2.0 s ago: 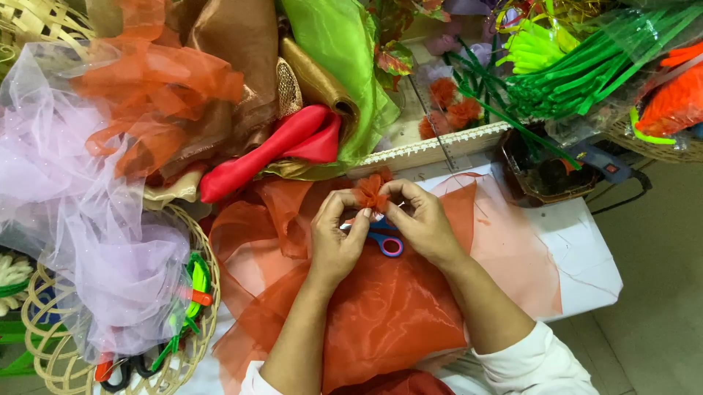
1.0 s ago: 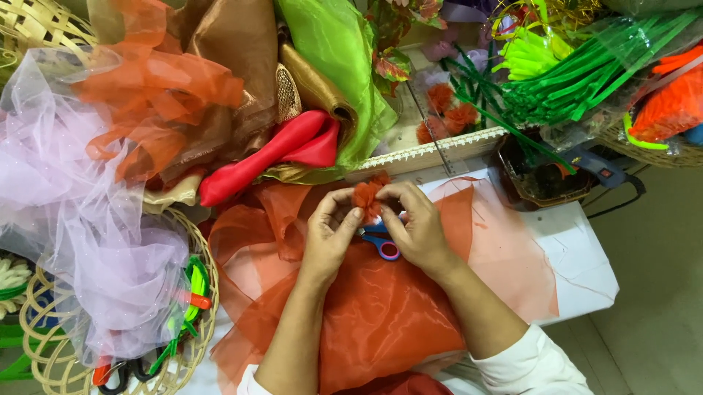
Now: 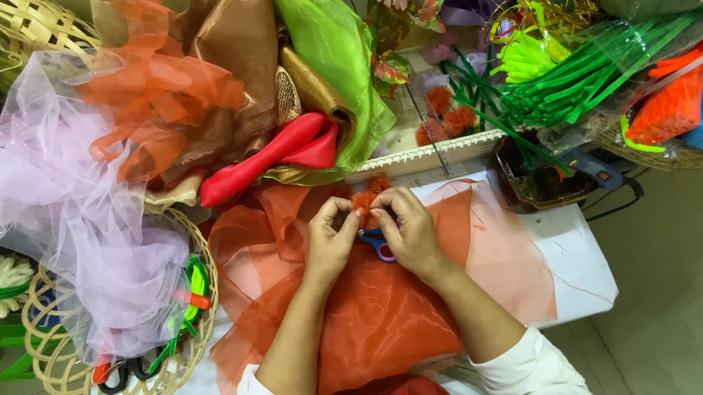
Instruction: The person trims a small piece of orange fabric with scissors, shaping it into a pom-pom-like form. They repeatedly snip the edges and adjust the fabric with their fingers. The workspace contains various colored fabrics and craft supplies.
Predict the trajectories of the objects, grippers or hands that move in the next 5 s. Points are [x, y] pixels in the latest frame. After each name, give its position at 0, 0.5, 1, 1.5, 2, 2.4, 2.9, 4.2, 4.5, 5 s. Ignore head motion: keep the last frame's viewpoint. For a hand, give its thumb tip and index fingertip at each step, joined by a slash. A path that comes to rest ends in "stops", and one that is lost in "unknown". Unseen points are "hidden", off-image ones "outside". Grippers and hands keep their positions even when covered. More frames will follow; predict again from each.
left hand: [360, 211]/[360, 213] [351, 197]/[351, 198] [363, 209]/[358, 204] [351, 212]/[348, 182] [349, 207]/[340, 174] [360, 214]/[351, 178] [352, 207]/[351, 179] [379, 225]/[349, 173] [376, 213]/[373, 188] [364, 210]/[365, 197]
right hand: [375, 207]/[372, 207] [377, 205]/[375, 195] [376, 208]/[374, 206] [373, 210]/[373, 197] [386, 200]/[385, 177] [384, 201]/[382, 179] [371, 213]/[379, 177] [378, 210]/[386, 171] [377, 213]/[386, 170] [370, 219]/[380, 174]

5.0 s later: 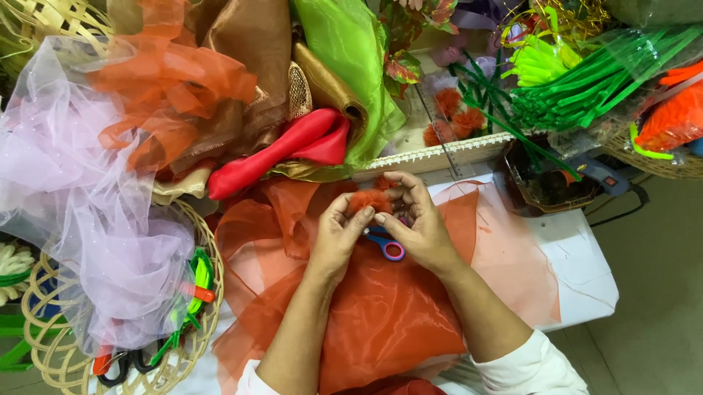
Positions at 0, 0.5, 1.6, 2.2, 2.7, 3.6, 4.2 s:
orange fabric pom-pom: [370, 204] [348, 197] [329, 192] [328, 195] [340, 196] [347, 200] [347, 201]
blue and pink scissors: [381, 240] [381, 241] [399, 228] [389, 219] [379, 223] stops
left hand: [372, 207]/[373, 194] [349, 196]/[346, 186] [324, 191]/[321, 182] [323, 192]/[324, 184] [338, 195]/[335, 185] [345, 196]/[342, 186] [343, 199]/[342, 186]
right hand: [377, 216]/[388, 172] [399, 262]/[393, 234] [431, 239]/[410, 218] [389, 238]/[384, 198] [379, 248]/[375, 214] [381, 247]/[373, 222] [380, 246]/[371, 220]

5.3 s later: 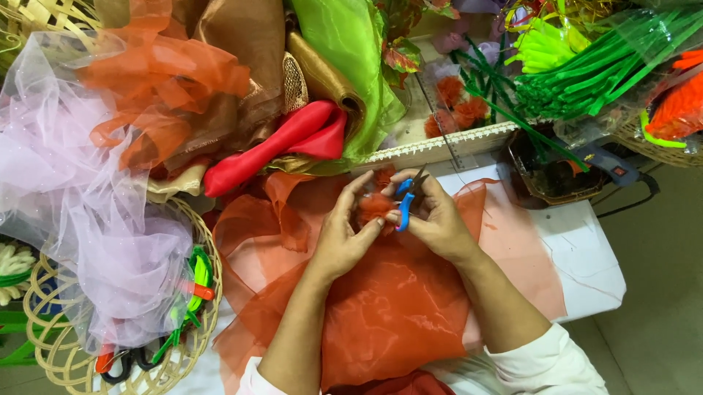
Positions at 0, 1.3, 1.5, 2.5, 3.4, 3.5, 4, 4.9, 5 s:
orange fabric pom-pom: [375, 207] [378, 192] [367, 196] [344, 194] [343, 195] [345, 196] [346, 195] [352, 201] [352, 201]
blue and pink scissors: [406, 200] [405, 199] [394, 207] [383, 221] [381, 218] [384, 220] [391, 215] stops
left hand: [382, 225]/[373, 173] [372, 205]/[372, 179] [363, 203]/[360, 174] [342, 195]/[337, 174] [344, 195]/[337, 173] [346, 195]/[340, 173] [343, 195]/[340, 175] [348, 199]/[350, 174] [348, 200]/[349, 175]
right hand: [388, 216]/[395, 177] [385, 214]/[398, 183] [377, 222]/[386, 189] [378, 249]/[373, 214] [378, 237]/[371, 215] [377, 244]/[372, 217] [384, 236]/[377, 213] stops

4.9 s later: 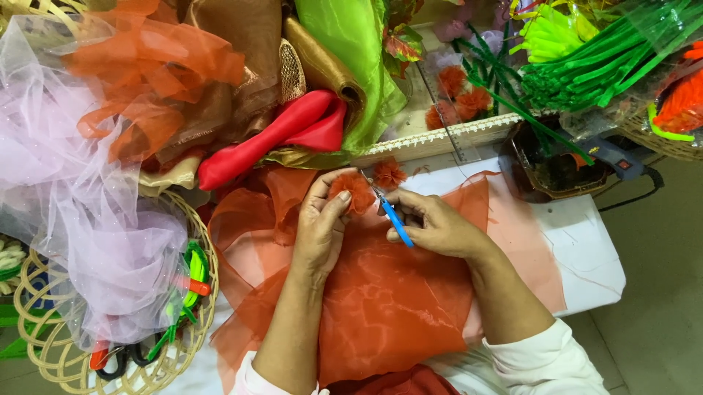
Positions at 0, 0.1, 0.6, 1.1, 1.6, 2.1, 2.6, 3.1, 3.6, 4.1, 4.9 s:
orange fabric pom-pom: [351, 194] [351, 194] [351, 195] [349, 193] [352, 195] [352, 195] [358, 214] [352, 211] [358, 193] [374, 202] [342, 192]
blue and pink scissors: [390, 212] [390, 212] [394, 215] [391, 211] [391, 210] [401, 203] [392, 222] [383, 226] [380, 177] [376, 176] [403, 202]
left hand: [348, 193]/[349, 167] [347, 193]/[348, 167] [345, 193]/[350, 170] [342, 193]/[344, 169] [348, 194]/[350, 169] [346, 196]/[349, 171] [352, 216]/[368, 188] [352, 207]/[381, 173] [363, 197]/[354, 160] [378, 203]/[373, 167] [335, 197]/[336, 166]
right hand: [384, 236]/[375, 209] [384, 236]/[376, 210] [388, 239]/[380, 216] [383, 231]/[377, 207] [383, 235]/[378, 209] [392, 221]/[385, 199] [398, 247]/[381, 205] [398, 232]/[395, 227] [381, 205]/[380, 177] [387, 212]/[380, 165] [391, 221]/[384, 186]

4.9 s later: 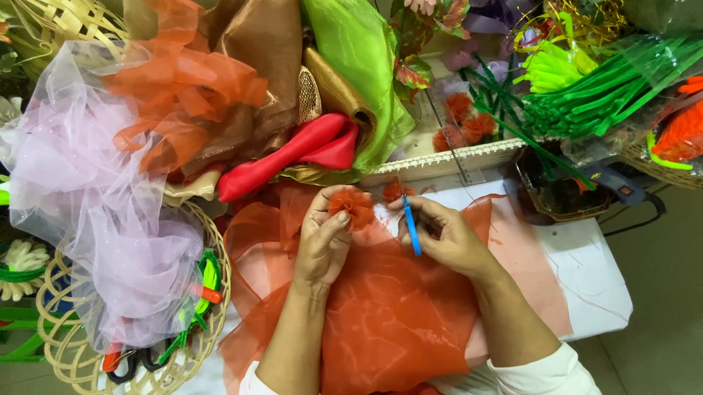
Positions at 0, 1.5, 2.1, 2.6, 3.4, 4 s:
orange fabric pom-pom: [351, 207] [356, 214] [360, 218] [362, 220] [363, 201] [373, 201]
blue and pink scissors: [410, 219] [398, 230] [401, 233] [404, 234] [413, 214] [421, 204]
left hand: [345, 212]/[347, 183] [352, 211]/[358, 193] [357, 215]/[365, 198] [358, 217]/[366, 201] [357, 209]/[360, 180] [369, 211]/[356, 179]
right hand: [398, 237]/[392, 203] [393, 254]/[385, 229] [397, 259]/[391, 236] [400, 258]/[392, 238] [407, 230]/[394, 210] [401, 222]/[402, 188]

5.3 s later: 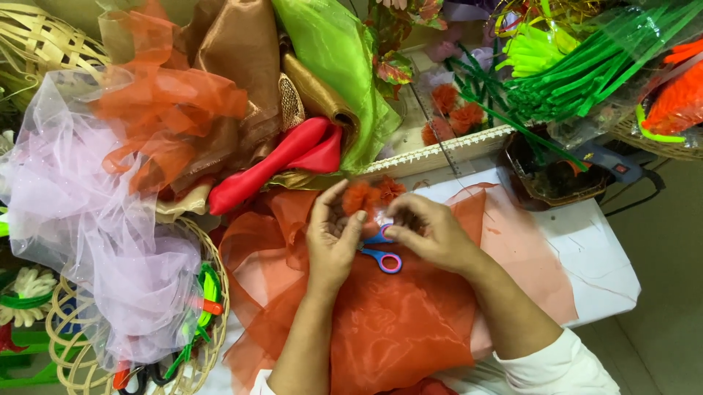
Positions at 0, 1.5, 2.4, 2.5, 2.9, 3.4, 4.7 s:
orange fabric pom-pom: [360, 201] [381, 204] [384, 212] [391, 199] [383, 213] [379, 206] [386, 210]
left hand: [365, 213]/[345, 179] [366, 213]/[369, 208] [366, 220]/[373, 216] [375, 225]/[377, 209] [373, 220]/[374, 219] [369, 217]/[368, 211] [381, 228]/[378, 185]
right hand: [385, 231]/[386, 212] [390, 220]/[394, 207] [395, 217]/[393, 214] [403, 209]/[402, 202] [391, 222]/[386, 217] [395, 216]/[395, 208] [401, 215]/[394, 196]

